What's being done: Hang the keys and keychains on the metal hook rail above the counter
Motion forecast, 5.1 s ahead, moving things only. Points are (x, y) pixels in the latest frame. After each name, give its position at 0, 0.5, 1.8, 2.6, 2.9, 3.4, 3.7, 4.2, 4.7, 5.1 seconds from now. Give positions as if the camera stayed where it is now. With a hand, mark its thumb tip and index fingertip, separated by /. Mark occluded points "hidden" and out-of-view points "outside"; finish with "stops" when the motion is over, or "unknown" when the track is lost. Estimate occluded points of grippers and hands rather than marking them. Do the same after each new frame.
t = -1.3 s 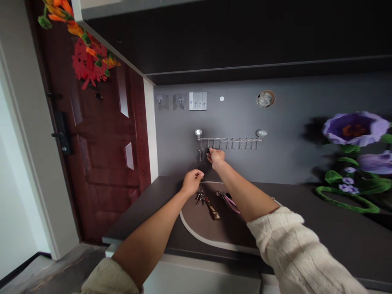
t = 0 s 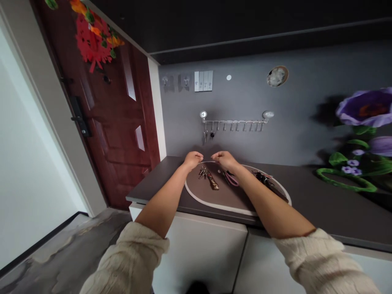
bunch of silver keys: (202, 171) (202, 171) (207, 164) (211, 160) (215, 154) (219, 137) stops
left hand: (203, 159)/(204, 158) (203, 166)/(204, 167) (208, 155)/(207, 156) (210, 153)/(209, 154) (210, 155)/(210, 156) (211, 156)/(211, 159) (209, 155)/(210, 157) (209, 155)/(209, 157) (206, 155)/(207, 156) (205, 158)/(206, 159)
right hand: (213, 158)/(212, 158) (211, 169)/(209, 170) (210, 158)/(209, 158) (214, 153)/(214, 156) (218, 148)/(219, 151) (223, 132)/(222, 133) (222, 131)/(221, 131) (221, 134)/(220, 134) (221, 137)/(219, 137) (214, 157)/(213, 158)

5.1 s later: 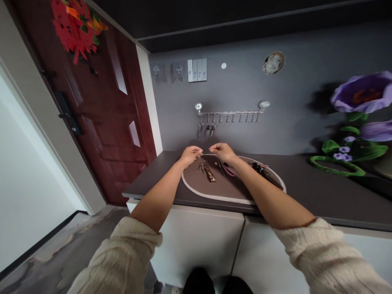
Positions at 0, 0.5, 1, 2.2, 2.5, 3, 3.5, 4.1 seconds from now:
keys with brown patterned strap: (209, 172) (209, 172) (208, 170) (219, 155) (226, 139) (223, 132) (222, 135) (221, 137)
left hand: (202, 151)/(203, 151) (203, 156)/(203, 157) (204, 155)/(204, 157) (214, 142)/(213, 143) (213, 135)/(213, 136) (213, 145)/(213, 147) (211, 145)/(211, 147) (212, 152)/(213, 152)
right hand: (211, 150)/(210, 150) (208, 165)/(208, 165) (208, 161)/(209, 162) (217, 140)/(216, 142) (224, 127)/(224, 129) (223, 120)/(224, 122) (223, 124)/(223, 126) (224, 135)/(224, 133)

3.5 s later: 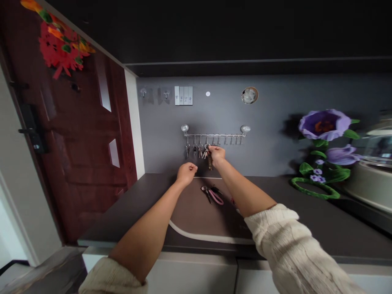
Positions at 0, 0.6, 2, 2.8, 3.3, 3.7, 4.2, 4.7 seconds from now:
keychain with pink loop strap: (215, 196) (215, 196) (210, 192) (208, 183) (196, 179) (197, 183) (202, 182) (210, 169)
left hand: (196, 167)/(197, 169) (197, 175)/(198, 175) (196, 181)/(197, 179) (202, 172)/(201, 171) (198, 167)/(198, 168) (200, 167)/(202, 168) (201, 167)/(202, 167) (201, 171)/(202, 172)
right hand: (208, 145)/(209, 147) (210, 156)/(210, 155) (204, 190)/(206, 192) (206, 174)/(206, 175) (206, 175)/(204, 172) (206, 172)/(206, 172) (208, 169)/(209, 172) (216, 157)/(216, 160)

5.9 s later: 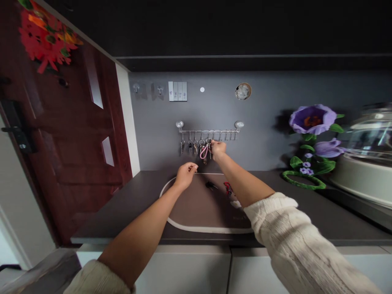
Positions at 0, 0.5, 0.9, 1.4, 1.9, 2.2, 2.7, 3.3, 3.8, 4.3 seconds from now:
bunch of black keys: (210, 185) (210, 185) (210, 185) (210, 185) (210, 185) (210, 184) (209, 180) (210, 172) (215, 159) (217, 146)
left hand: (197, 166)/(198, 168) (197, 167)/(198, 169) (197, 167)/(198, 169) (198, 166)/(199, 165) (200, 177)/(202, 176) (201, 177)/(203, 177) (207, 175)/(208, 176) (208, 168)/(208, 169) stops
right hand: (211, 140)/(210, 142) (212, 142)/(211, 144) (213, 146)/(213, 146) (210, 176)/(210, 176) (208, 181)/(211, 184) (209, 182)/(210, 184) (210, 173)/(211, 175) (210, 168)/(212, 170) (217, 156)/(216, 158) (219, 141)/(218, 141)

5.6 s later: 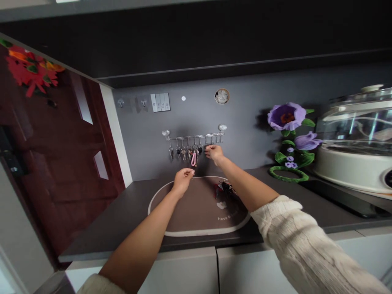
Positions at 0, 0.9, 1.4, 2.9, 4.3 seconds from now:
keychain with red tag: (219, 187) (219, 187) (216, 190) (215, 183) (209, 156)
left hand: (195, 172)/(195, 172) (214, 180)/(215, 179) (216, 183)/(216, 182) (213, 170)/(214, 170) (204, 164)/(205, 165)
right hand: (207, 148)/(206, 149) (220, 178)/(222, 179) (220, 181)/(221, 182) (217, 172)/(216, 172) (211, 148)/(211, 149)

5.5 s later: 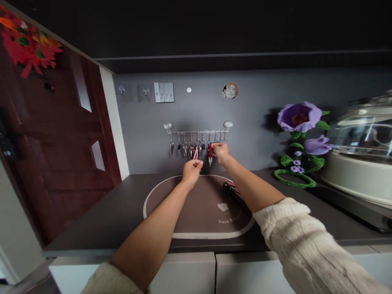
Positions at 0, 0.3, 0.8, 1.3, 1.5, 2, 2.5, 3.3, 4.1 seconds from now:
keys with dark brown leather fob: (232, 191) (232, 191) (232, 191) (232, 191) (232, 191) (232, 191) (232, 191) (228, 187) (215, 182)
left hand: (203, 162)/(204, 163) (203, 162)/(204, 163) (207, 164)/(208, 165) (208, 170)/(209, 170) (213, 174)/(213, 174) (213, 178)/(212, 179) (211, 177)/(211, 177) (222, 179)/(218, 175) (211, 166)/(211, 167)
right hand: (213, 146)/(211, 145) (212, 146)/(211, 146) (214, 149)/(214, 148) (220, 172)/(221, 171) (223, 181)/(225, 180) (221, 188)/(224, 188) (221, 183)/(225, 186) (223, 169)/(224, 173) (220, 173)/(217, 172)

